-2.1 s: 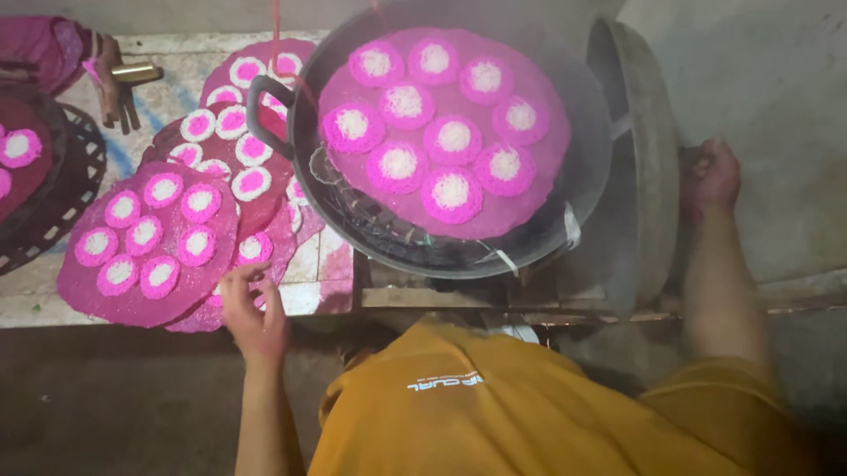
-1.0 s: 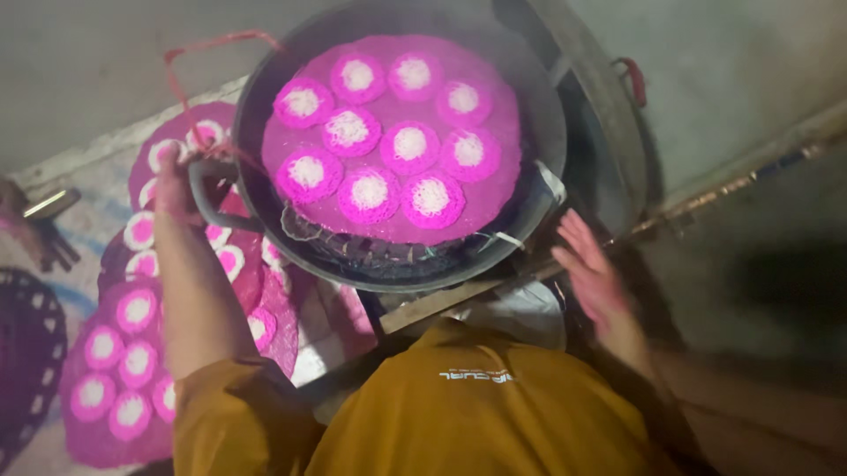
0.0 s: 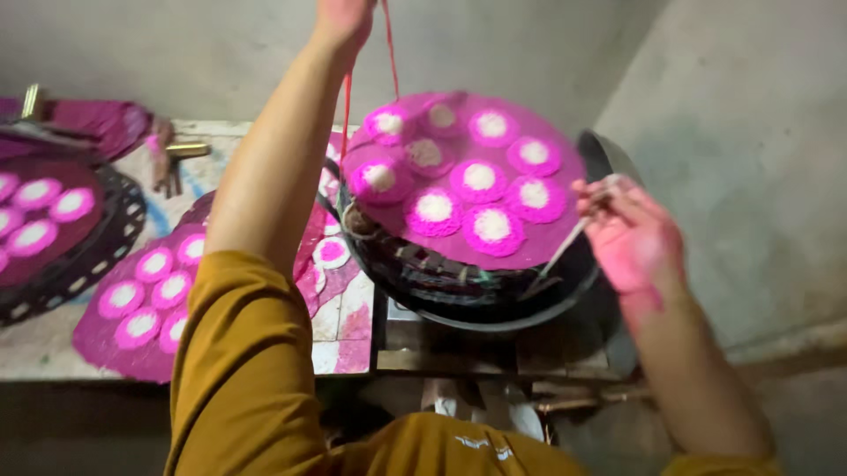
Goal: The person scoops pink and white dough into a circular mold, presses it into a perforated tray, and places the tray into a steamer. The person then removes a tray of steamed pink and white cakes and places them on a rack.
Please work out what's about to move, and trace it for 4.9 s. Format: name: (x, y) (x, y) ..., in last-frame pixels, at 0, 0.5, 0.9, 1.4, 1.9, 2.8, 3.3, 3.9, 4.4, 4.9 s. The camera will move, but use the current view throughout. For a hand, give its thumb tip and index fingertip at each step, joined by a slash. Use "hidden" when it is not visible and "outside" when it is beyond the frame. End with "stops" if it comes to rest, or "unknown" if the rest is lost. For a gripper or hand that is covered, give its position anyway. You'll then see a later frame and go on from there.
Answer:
steamer basket with string handles: (453, 258) (428, 195) (103, 418) outside outside outside outside outside stops
pink sheet of ten white-centered cakes: (461, 178) (408, 75) (112, 297) outside outside outside outside outside outside outside
round black lattice tray: (450, 268) (433, 200) (158, 410) outside outside outside outside outside stops
right hand: (617, 190)/(608, 182) (504, 55)/(497, 58) (193, 164)/(189, 169) outside outside outside outside outside outside outside

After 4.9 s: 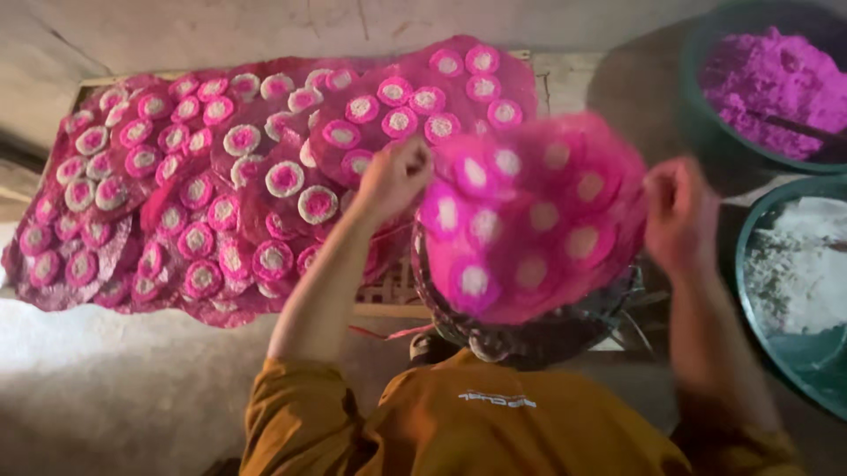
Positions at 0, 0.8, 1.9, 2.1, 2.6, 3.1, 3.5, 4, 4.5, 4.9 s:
pink sheet of ten white-centered cakes: (532, 218) (475, 114) (475, 114) (475, 114) (475, 114) (475, 114) (475, 114) (475, 114) (475, 114) hidden
pink sheet of white-rimmed cakes: hidden hidden (522, 267) (522, 267) (522, 267) (522, 267) (522, 267) (484, 268) (473, 246) (428, 88)
round black lattice tray: (527, 324) (527, 324) outside (797, 215) stops
small blue spacer cup: hidden hidden (516, 184) (516, 184) (516, 184) (457, 233) (601, 188) hidden hidden hidden
small blue spacer cup: hidden hidden (683, 251) (683, 251) (537, 171) (462, 211) (602, 174) hidden hidden hidden
small whitish spacer cup: hidden hidden (570, 370) (570, 370) (528, 351) (435, 227) hidden hidden hidden hidden
left hand: (430, 170)/(428, 167) (384, 166)/(389, 157) (487, 308)/(480, 271) (537, 395)/(534, 320) (514, 370)/(519, 323) (446, 271)/(432, 198) (411, 239)/(387, 192) (377, 256)/(375, 243) (361, 221)/(356, 220) (312, 33)/(307, 24)
right hand: (648, 176)/(654, 185) (596, 157)/(610, 137) outside (696, 286)/(741, 256) (515, 191)/(522, 148) (451, 256)/(445, 208) (582, 193)/(614, 167) (591, 227)/(597, 216) (547, 189)/(550, 186) (527, 7)/(530, 5)

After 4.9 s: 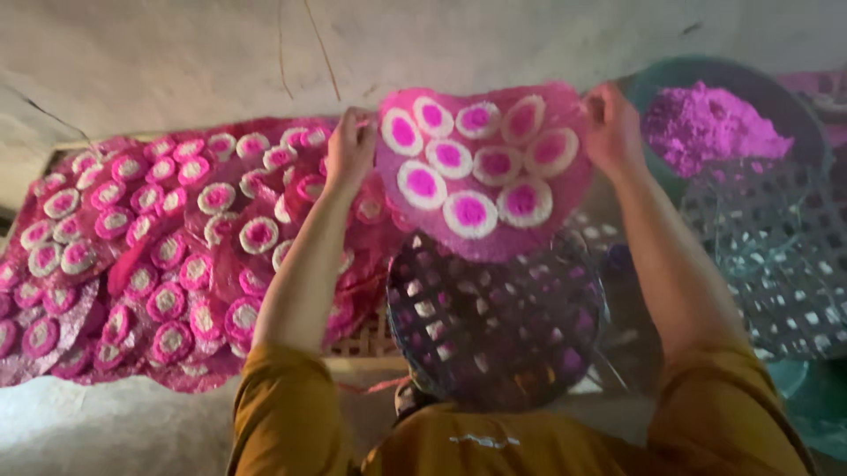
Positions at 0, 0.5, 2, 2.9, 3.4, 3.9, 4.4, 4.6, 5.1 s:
round black lattice tray: (496, 315) (496, 315) (782, 244) (827, 313) stops
small orange spacer cup: hidden hidden (531, 352) (526, 391) (565, 402) (585, 365) hidden hidden hidden
small red spacer cup: hidden hidden (425, 250) (427, 277) (436, 286) (568, 355) hidden hidden hidden
small brown spacer cup: hidden hidden (581, 238) (527, 391) (573, 415) (610, 370) hidden hidden hidden
left hand: (374, 122)/(369, 114) (376, 287)/(375, 285) (472, 250)/(469, 232) (438, 298)/(415, 259) (444, 296)/(423, 264) (581, 392)/(577, 330) (594, 361)/(561, 307) (568, 359)/(535, 312) (442, 362)/(420, 336)
right hand: (586, 102)/(589, 99) (593, 240)/(601, 232) (843, 332)/outside (526, 414)/(514, 366) (555, 420)/(570, 375) (581, 387)/(580, 328) (659, 259)/(678, 228) (653, 263)/(665, 227) (642, 306)/(677, 266)

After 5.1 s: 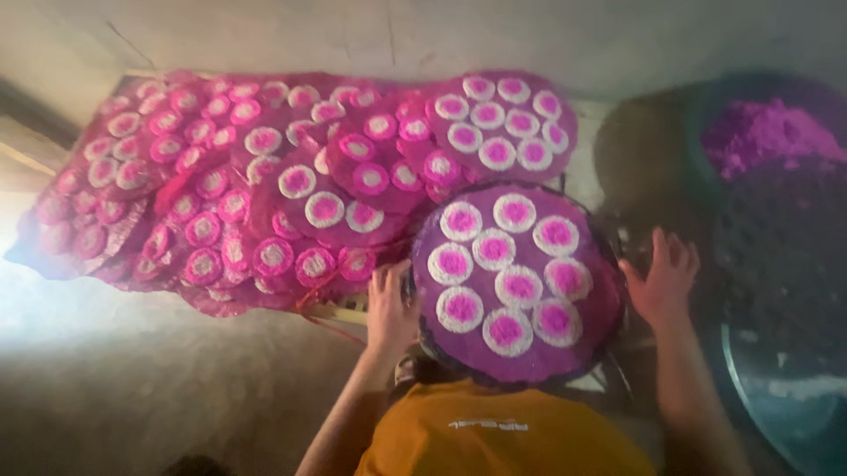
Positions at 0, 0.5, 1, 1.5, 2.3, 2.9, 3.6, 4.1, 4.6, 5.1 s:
pink sheet of white-rimmed cakes: (516, 278) (516, 278) (516, 278) (519, 321) (511, 306) (488, 303) (474, 295) (321, 255) (311, 253) (318, 237)
left hand: (424, 289)/(406, 262) (398, 281)/(390, 261) (404, 275)/(401, 270) (427, 282)/(416, 271) (424, 266)/(421, 256) (410, 259)/(405, 255) (391, 242)/(396, 233) (228, 201)/(227, 188) (321, 270)/(315, 254) (339, 241)/(332, 233)
right hand: (624, 264)/(663, 227) (594, 308)/(610, 291) (596, 312)/(605, 315) (632, 333)/(642, 297) (513, 373)/(512, 336) (594, 312)/(604, 311) (605, 320)/(616, 322) (559, 429)/(564, 410) (551, 463)/(556, 444) outside

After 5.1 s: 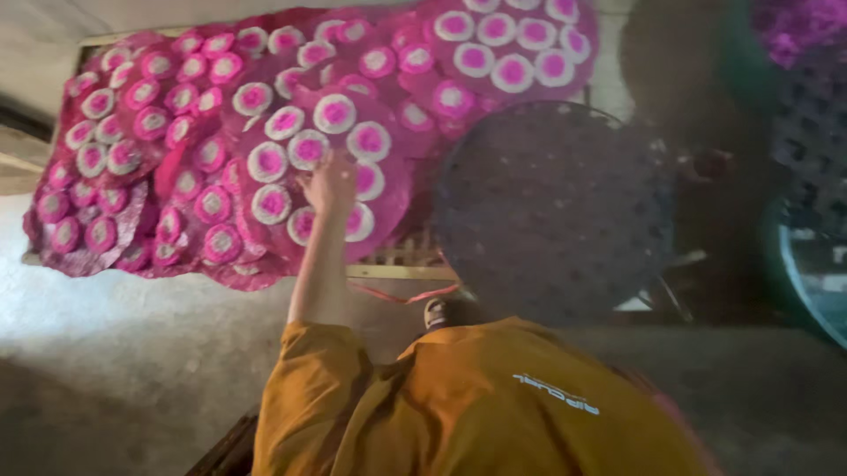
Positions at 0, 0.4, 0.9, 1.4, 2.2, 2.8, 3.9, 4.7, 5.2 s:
pink sheet of white-rimmed cakes: (324, 172) (296, 181) stops
pink sheet of nine white-centered cakes: hidden hidden (573, 167) (573, 167) (573, 167) (573, 167) (598, 188) (588, 208) (417, 162)
round black lattice tray: (553, 214) (482, 164) (743, 74) outside outside stops
small blue spacer cup: hidden hidden (444, 138) (444, 138) (506, 147) (583, 189) hidden hidden hidden
small blue spacer cup: hidden hidden (642, 222) (642, 222) (642, 222) (572, 198) hidden hidden hidden
small dark blue spacer cup: hidden hidden hidden (628, 61) (649, 183) (596, 188) hidden (765, 121) (765, 121)
left hand: (352, 165)/(341, 159) (368, 181)/(357, 170) (538, 83)/(529, 51) (704, 34)/(705, 4) (509, 181)/(485, 141) (559, 208)/(569, 155) (520, 187)/(509, 182) (499, 173)/(498, 176) (349, 132)/(331, 112)
right hand: (635, 340)/(634, 325) (599, 177)/(610, 163) outside outside (643, 198)/(634, 161) (570, 218)/(595, 165) (690, 149)/(705, 146) (676, 152)/(682, 147) (561, 187)/(568, 166)

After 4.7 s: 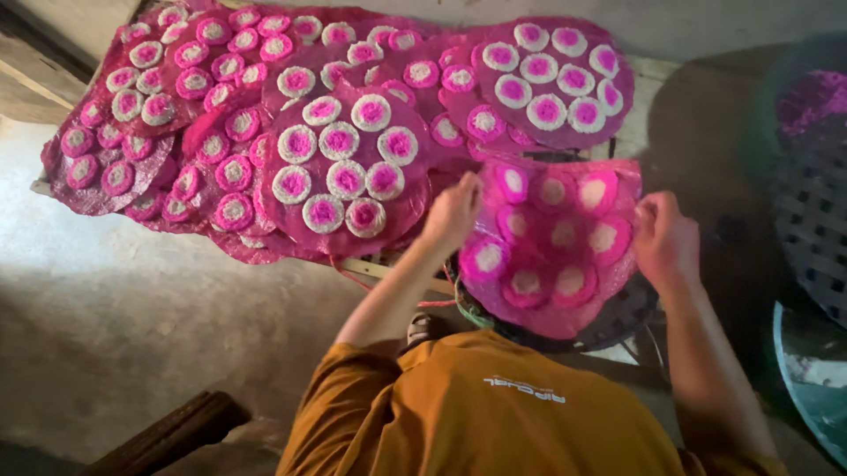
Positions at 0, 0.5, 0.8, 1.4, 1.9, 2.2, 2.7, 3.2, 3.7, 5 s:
pink sheet of nine white-centered cakes: (553, 245) (411, 167) (400, 157) (422, 166) stops
black lattice tray with green string: (562, 324) (562, 324) (559, 233) (589, 226) outside outside stops
small blue spacer cup: hidden hidden hidden hidden (636, 327) (636, 327) (636, 327) (636, 327) (636, 327) (705, 193)
small dark spacer cup: hidden hidden hidden hidden hidden hidden (515, 201) (503, 207) (601, 278) (727, 195)
left hand: (477, 192)/(477, 195) (351, 122)/(340, 103) (442, 231)/(439, 216) (455, 234)/(452, 218) (799, 132)/(771, 108) (763, 185)/(773, 156) (478, 283)/(470, 265) (484, 291)/(466, 268) (506, 322)/(488, 295) (520, 257)/(513, 248)
right hand: (640, 209)/(646, 205) (538, 222)/(549, 204) (661, 290)/(688, 277) (684, 307)/(693, 299) outside outside (654, 203)/(666, 157) (500, 221)/(497, 179) (594, 303)/(584, 255) (686, 213)/(724, 183)

